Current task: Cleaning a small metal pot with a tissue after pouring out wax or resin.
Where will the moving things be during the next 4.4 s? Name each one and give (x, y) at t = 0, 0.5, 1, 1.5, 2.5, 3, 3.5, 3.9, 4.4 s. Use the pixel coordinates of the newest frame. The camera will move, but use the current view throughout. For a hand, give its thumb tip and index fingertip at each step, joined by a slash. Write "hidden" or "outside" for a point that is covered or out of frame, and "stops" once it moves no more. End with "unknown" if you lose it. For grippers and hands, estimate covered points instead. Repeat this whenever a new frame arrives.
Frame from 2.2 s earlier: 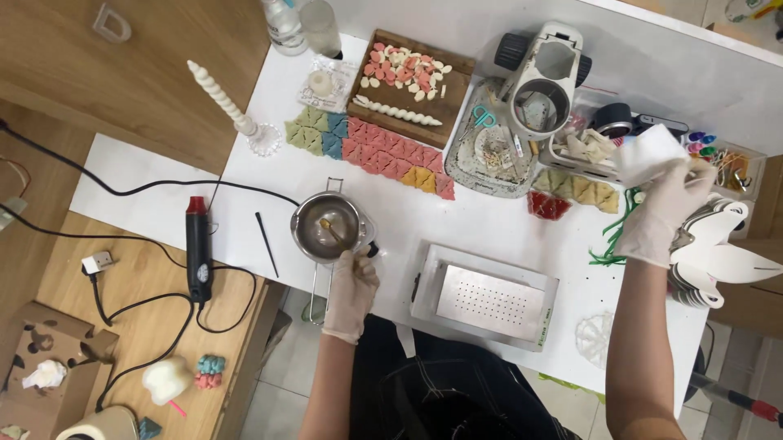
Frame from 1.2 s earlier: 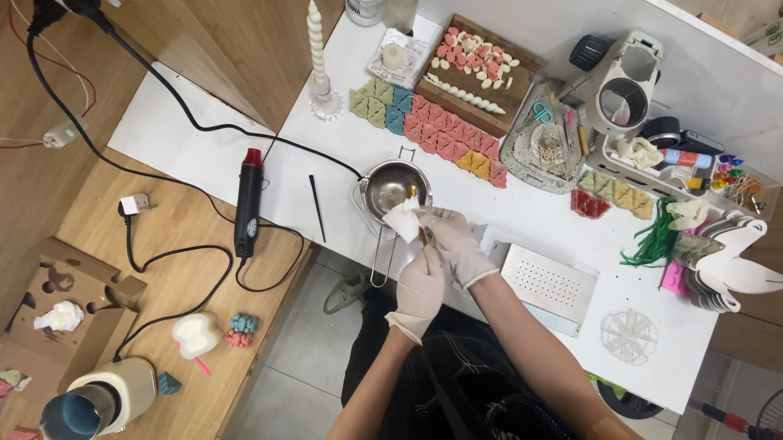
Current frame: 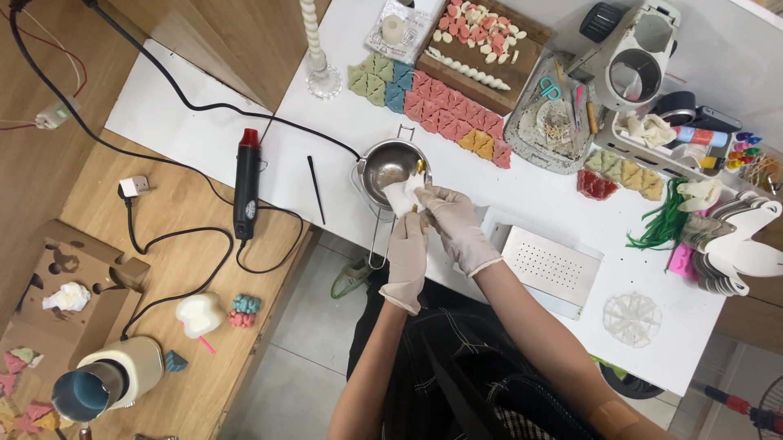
white tissue: (403, 196) (400, 174) (397, 179) (439, 142) (406, 193) (445, 169) (425, 180) (418, 179) (417, 183)
small gold spoon: (417, 186) (407, 201) (407, 205) (396, 207) (412, 175) (402, 193) (421, 215) (420, 219) (414, 215)
left hand: (412, 218)/(425, 229) (412, 222)/(421, 234) (412, 227)/(417, 245) (396, 241)/(399, 263) (408, 224)/(409, 216) (400, 231)/(408, 236) (412, 239)/(418, 248) (405, 237)/(421, 254) (414, 238)/(425, 240)
right hand: (418, 193)/(415, 195) (412, 173)/(412, 165) (405, 175)/(400, 177) (443, 143)/(445, 142) (415, 197)/(410, 190) (451, 170)/(447, 165) (433, 172)/(422, 174) (428, 168)/(415, 178) (422, 183)/(418, 182)

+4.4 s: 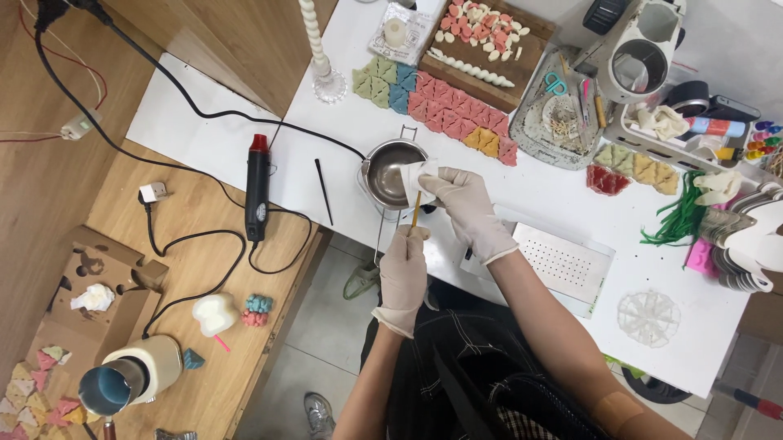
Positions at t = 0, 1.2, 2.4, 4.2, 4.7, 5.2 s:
small steel melting pot: (398, 174) (400, 178) (411, 178) hidden hidden (414, 182)
white tissue: (418, 180) (398, 167) (400, 179) hidden hidden (408, 201)
small gold spoon: (416, 210) (353, 213) (368, 209) hidden hidden (385, 208)
left hand: (416, 233)/(427, 236) (387, 227)/(381, 232) (394, 223)/(398, 230) unknown
right hand: (424, 179)/(420, 178) (413, 185)/(408, 178) (382, 208)/(403, 174) (407, 208)/(407, 198) (406, 197)/(438, 197) (409, 209)/(400, 203)

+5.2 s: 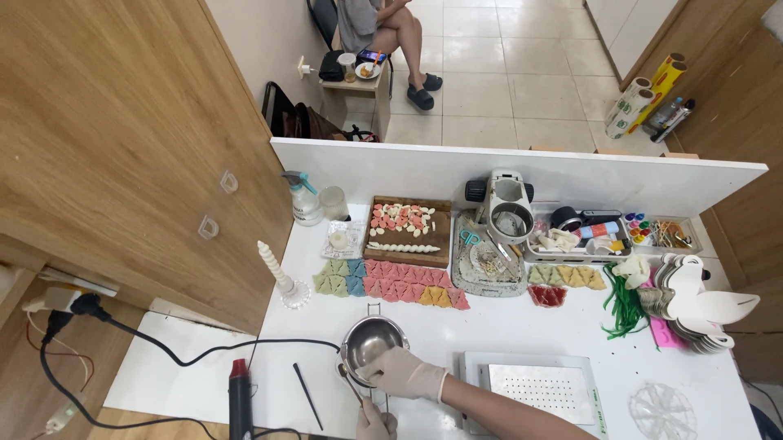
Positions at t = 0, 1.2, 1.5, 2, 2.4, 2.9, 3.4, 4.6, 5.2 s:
white tissue: (367, 370) (377, 335) (390, 334) (387, 339) (358, 346) (356, 349) (352, 352) (370, 356) (346, 326)
small gold spoon: (352, 386) (337, 373) (335, 373) (337, 375) (337, 377) (339, 374) (339, 372) (335, 377) (348, 377)
left hand: (366, 399)/(379, 404) (349, 388)/(361, 404) (348, 390)/(361, 406) (347, 391)/(358, 410) (348, 392)/(358, 413) (349, 389)/(358, 411) (349, 388)/(359, 408) (344, 384)/(355, 401) (358, 387)/(363, 411)
right hand: (370, 378)/(361, 375) (395, 322)/(380, 328) (393, 329)/(389, 324) (397, 334)/(386, 336) (371, 349)/(360, 323) (344, 367)/(344, 356) (346, 355)/(346, 352) (379, 357)/(374, 355) (369, 334)/(346, 325)

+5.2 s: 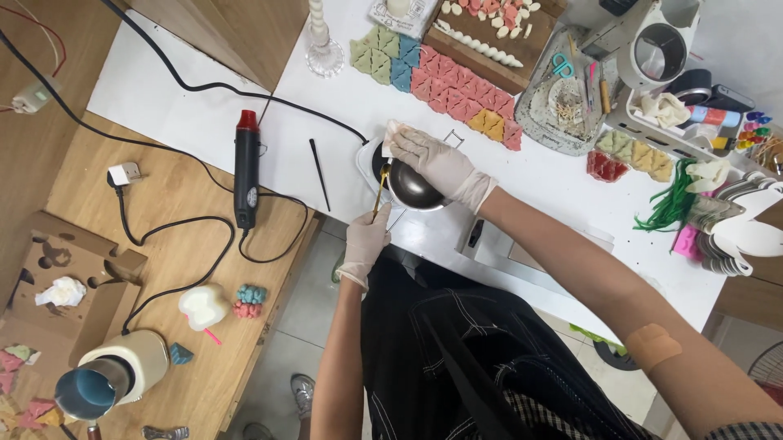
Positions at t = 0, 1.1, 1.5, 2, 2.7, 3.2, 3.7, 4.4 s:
small steel melting pot: (421, 177) (399, 150) (390, 149) stops
white tissue: (393, 137) (432, 171) (436, 165) (422, 164) (455, 159) (432, 166) (439, 157) (429, 162)
small gold spoon: (379, 192) (370, 180) (365, 183) (369, 189) (361, 187) (364, 185) stops
left hand: (387, 205)/(387, 227) (377, 191)/(387, 213) (374, 195)/(384, 219) stops
right hand: (416, 155)/(393, 136) (438, 193)/(428, 175) (455, 163)/(448, 156) (421, 162)/(420, 172) (458, 150)/(454, 158) (427, 167)/(427, 170) (436, 151)/(433, 151) (426, 160)/(423, 161)

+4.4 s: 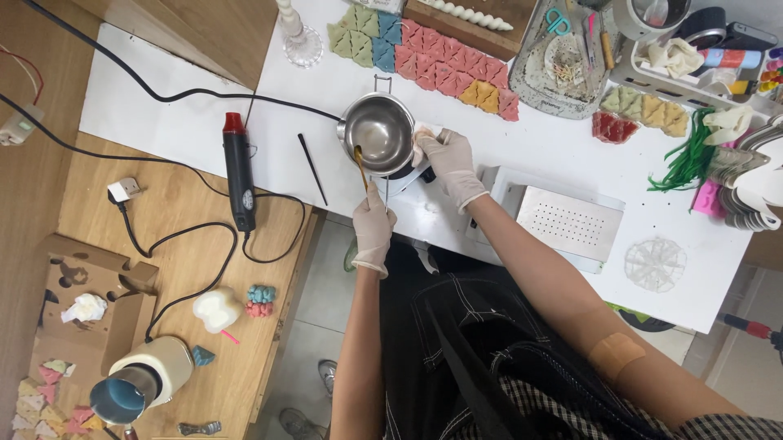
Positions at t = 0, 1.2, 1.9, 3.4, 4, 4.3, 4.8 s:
white tissue: (423, 138) (405, 127) (439, 89) (546, 133) (777, 160) outside (782, 169)
small gold spoon: (362, 170) (370, 166) (373, 162) (380, 170) (441, 161) (490, 137) (483, 112)
left hand: (372, 183)/(385, 210) (373, 182)/(390, 209) (374, 178)/(393, 205) (369, 209)/(385, 211) (461, 185)/(462, 182) (512, 145)/(510, 144) (505, 120)/(504, 121)
right hand: (420, 136)/(417, 138) (400, 139)/(413, 126) (426, 102)/(452, 77) (561, 131)/(554, 104) (777, 172)/(772, 149) outside outside

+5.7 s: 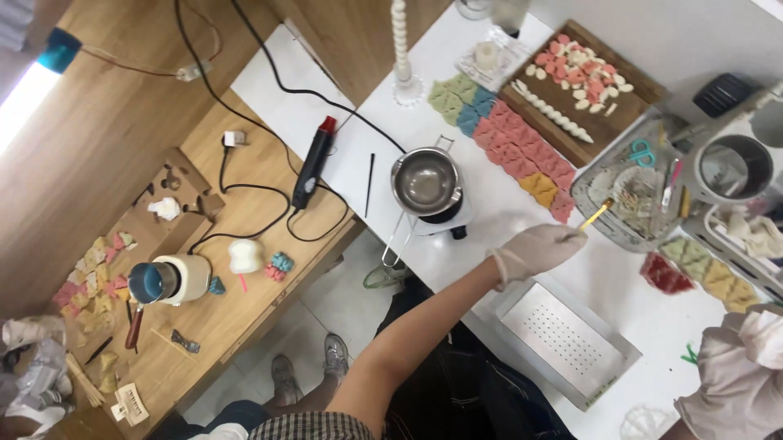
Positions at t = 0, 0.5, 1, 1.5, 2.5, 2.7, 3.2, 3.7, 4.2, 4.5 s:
white tissue: (765, 336) (709, 294) (652, 254) (597, 257) (582, 262) (585, 260) stops
black heat gun with red nozzle: (313, 164) (298, 147) (300, 139) (315, 205) (407, 211) (409, 209) (413, 210) (412, 203) (419, 200) (420, 196)
left hand: (580, 244)/(576, 243) (296, 177)/(281, 176) (303, 170)/(291, 162) (302, 228)/(322, 210) (412, 230)/(394, 188) (426, 240)/(395, 185) (433, 241)/(391, 189) (433, 234)/(396, 182) (435, 228)/(398, 179) (415, 213)/(407, 173)
right hand: (768, 343)/(760, 335) (727, 307)/(717, 299) (677, 260)/(659, 265) (619, 264)/(617, 246) (609, 263)/(601, 243) (608, 264)/(601, 246) (606, 261)/(604, 244) (605, 263)/(602, 245) stops

